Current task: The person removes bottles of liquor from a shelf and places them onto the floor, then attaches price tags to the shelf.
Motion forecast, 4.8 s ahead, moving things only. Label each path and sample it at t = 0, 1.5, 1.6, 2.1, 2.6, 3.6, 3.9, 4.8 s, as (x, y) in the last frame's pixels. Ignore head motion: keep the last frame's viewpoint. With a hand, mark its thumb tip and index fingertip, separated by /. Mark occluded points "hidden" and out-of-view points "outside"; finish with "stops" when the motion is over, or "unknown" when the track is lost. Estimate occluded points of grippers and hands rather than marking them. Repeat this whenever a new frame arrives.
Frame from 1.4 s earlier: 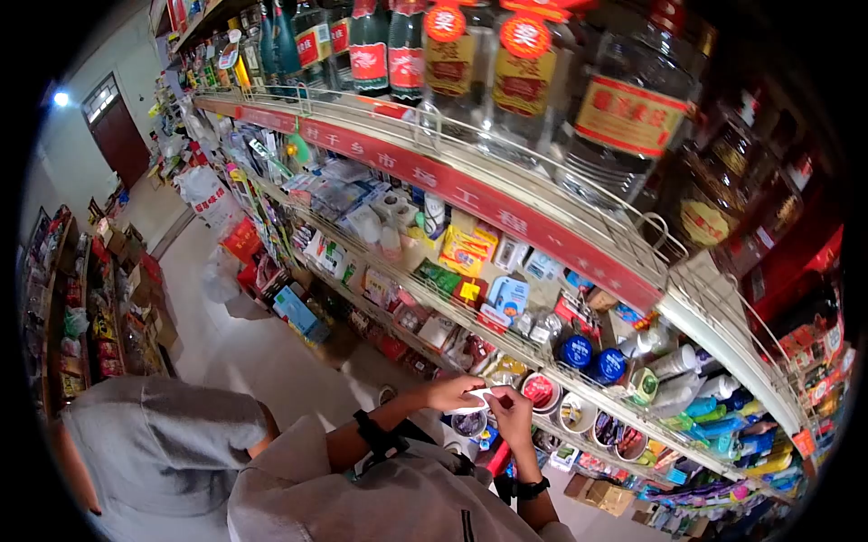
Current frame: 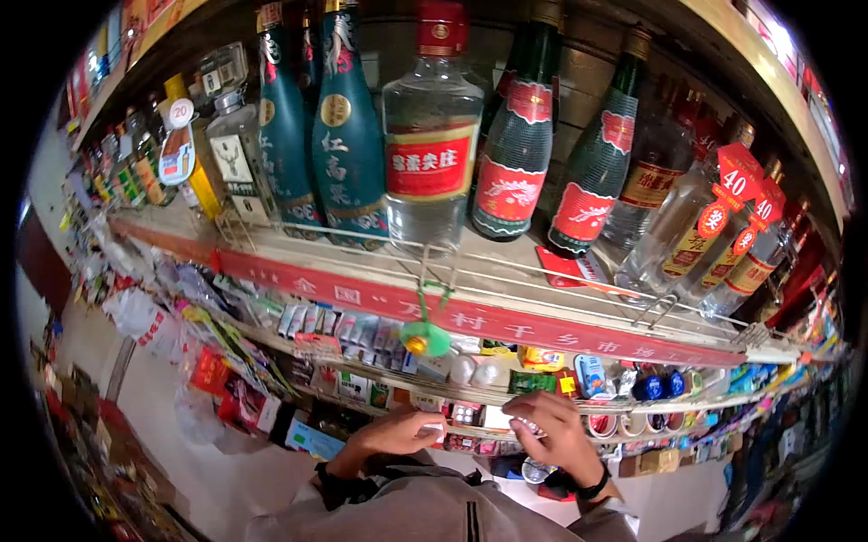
green liquor bottle with red label and gold cap: (515, 152) (516, 162) (515, 162) (521, 157) (524, 173) (467, 477) (427, 461) (387, 433)
small white paper price tags: (434, 430) (334, 349) (334, 348) (334, 351) (333, 352) hidden hidden hidden
left hand: (444, 437)/(445, 435) (341, 341)/(347, 304) (341, 341)/(347, 304) (343, 345)/(347, 305) (342, 346)/(347, 306) (374, 452)/(382, 446) (377, 462)/(384, 424) (366, 452)/(376, 424)
right hand: (519, 423)/(516, 411) (513, 105)/(521, 107) (515, 87)/(518, 95) (545, 40)/(547, 41) (567, 64)/(563, 77) (402, 440)/(410, 435) (396, 448)/(402, 445) (356, 420)/(363, 422)

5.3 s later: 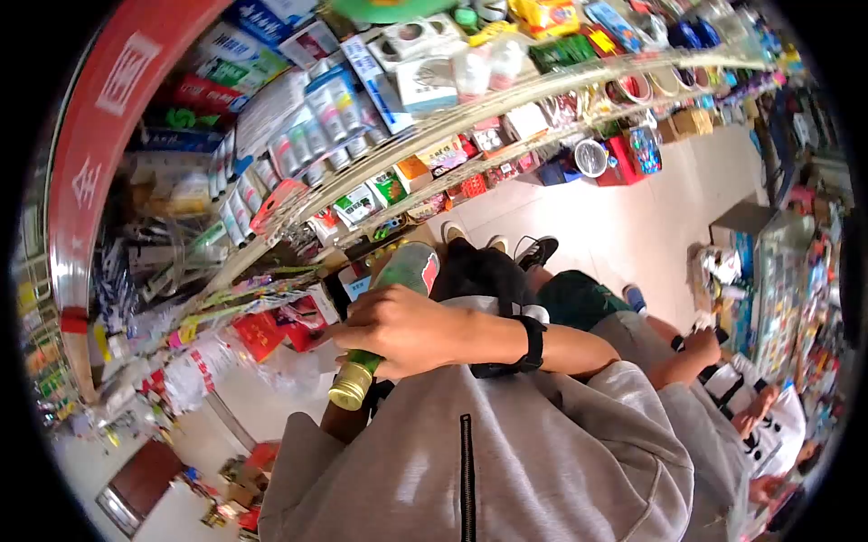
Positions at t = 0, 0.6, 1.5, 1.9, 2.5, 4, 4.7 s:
green liquor bottle with red label and gold cap: (388, 312) (445, 280) (461, 236) (451, 226) (449, 219) (440, 235) (440, 235)
left hand: (388, 289)/(412, 279) (422, 265)/(446, 263) (445, 234)/(456, 229) (437, 223)/(448, 221) (435, 222)/(444, 222) (404, 319)/(402, 321) (393, 296)/(396, 300)
right hand: (379, 362)/(354, 343) (452, 306)/(450, 280) (460, 245)/(459, 234) (450, 236)/(450, 224) (447, 225)/(451, 214) (502, 323)/(511, 323) (484, 277)/(487, 270)

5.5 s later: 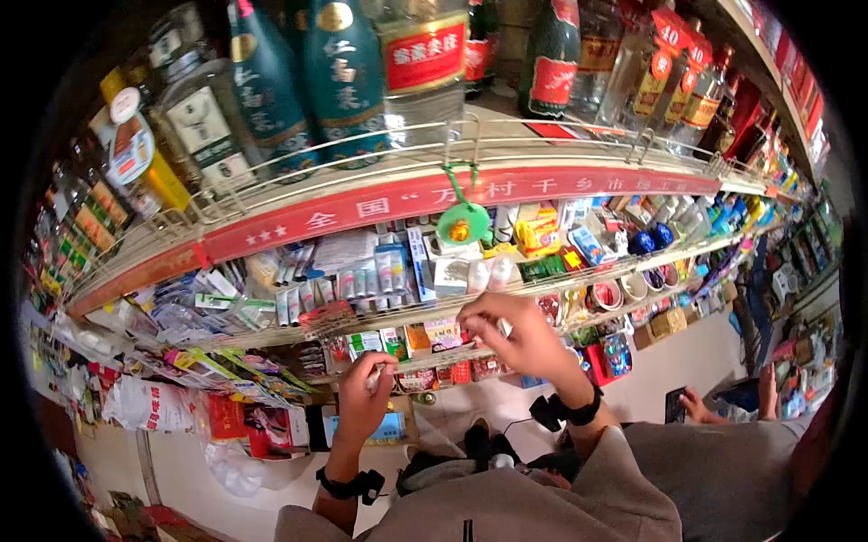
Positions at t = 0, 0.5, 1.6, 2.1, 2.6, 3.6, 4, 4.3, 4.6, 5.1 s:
green liquor bottle with red label and red-topped cap: (553, 57) (553, 57) (548, 49) (547, 51) (544, 49) (575, 42) (628, 30) (793, 117) (613, 359) (478, 415)
small white paper price tags: (376, 377) (390, 396) (389, 404) (389, 365) (551, 111) hidden hidden hidden hidden hidden
left hand: (395, 365)/(396, 361) (414, 386)/(417, 376) (410, 396)/(413, 393) (412, 351)/(415, 344) (567, 116)/(558, 95) (575, 122)/(528, 89) (605, 111)/(582, 69) (700, 168)/(650, 73) (582, 361)/(556, 296) (471, 427)/(458, 405)
right hand: (477, 324)/(470, 317) (553, 60)/(599, 36) outside/(555, 14) outside outside/(545, 4) outside outside unknown

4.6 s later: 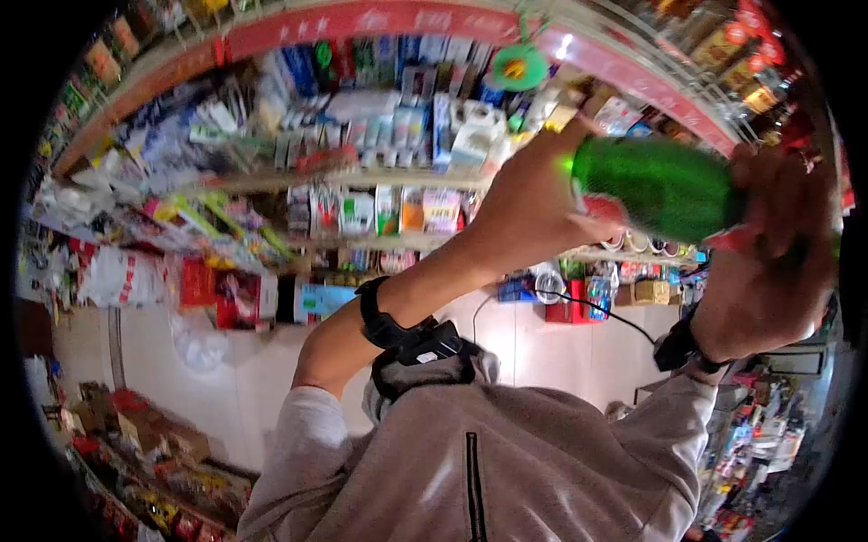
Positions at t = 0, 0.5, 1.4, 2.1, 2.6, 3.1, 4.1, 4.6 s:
green liquor bottle with red label and red-topped cap: (685, 194) (460, 296) (429, 295) (424, 287) stops
small white paper price tags: hidden hidden hidden hidden hidden hidden (434, 298) (493, 65)
left hand: (619, 228)/(607, 149) (450, 314)/(441, 287) (427, 302)/(422, 296) (414, 288)/(421, 288) (414, 288)/(422, 288) (421, 307)/(424, 310) (450, 299)/(444, 293) (515, 50)/(539, 2)
right hand: (837, 207)/(808, 161) (469, 297)/(462, 289) (431, 295)/(431, 292) (425, 288)/(424, 285) (423, 287)/(422, 285) (424, 293)/(429, 279) (510, 289)/(511, 281) unknown

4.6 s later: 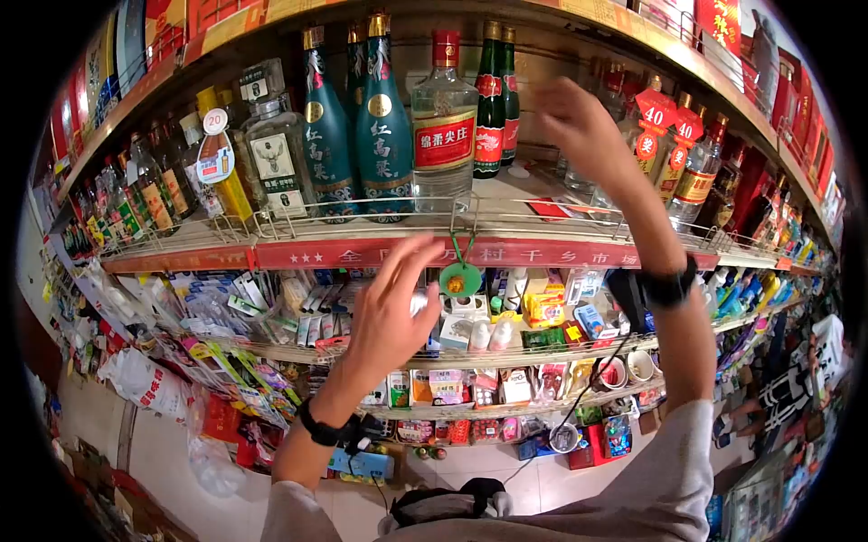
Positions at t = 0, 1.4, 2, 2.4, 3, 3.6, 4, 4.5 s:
green liquor bottle with red label and gold cap: (490, 114) (524, 136) (570, 124) (567, 270) (464, 474) (460, 500) (447, 494) (440, 480)
small white paper price tags: (419, 304) (461, 250) (496, 190) (472, 327) hidden hidden hidden hidden
left hand: (436, 285)/(444, 245) (469, 236)/(467, 196) (518, 191)/(501, 162) (510, 318)/(501, 294) (437, 446)/(452, 448) (446, 488)/(450, 496) (436, 486)/(444, 490) (435, 477)/(443, 477)
right hand: (535, 113)/(539, 92) (537, 79)/(536, 87) (636, 25)/(636, 52) (678, 164)/(668, 114) (447, 469)/(443, 462) (459, 490)/(456, 481) (448, 485)/(448, 478) (438, 479)/(439, 473)

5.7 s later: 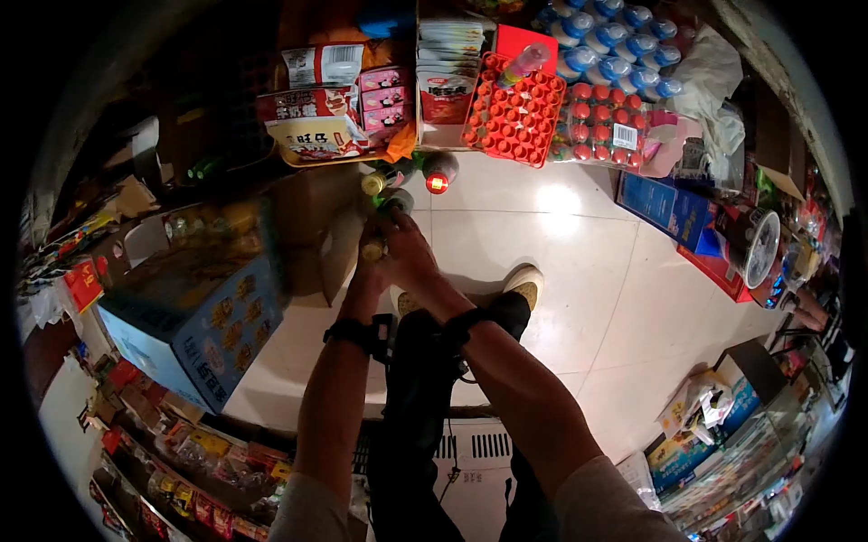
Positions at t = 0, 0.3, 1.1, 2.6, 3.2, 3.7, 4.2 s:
left hand: (369, 215)/(393, 208) (409, 284)/(419, 293) unknown
right hand: (380, 245)/(379, 210) (449, 312)/(452, 296) unknown

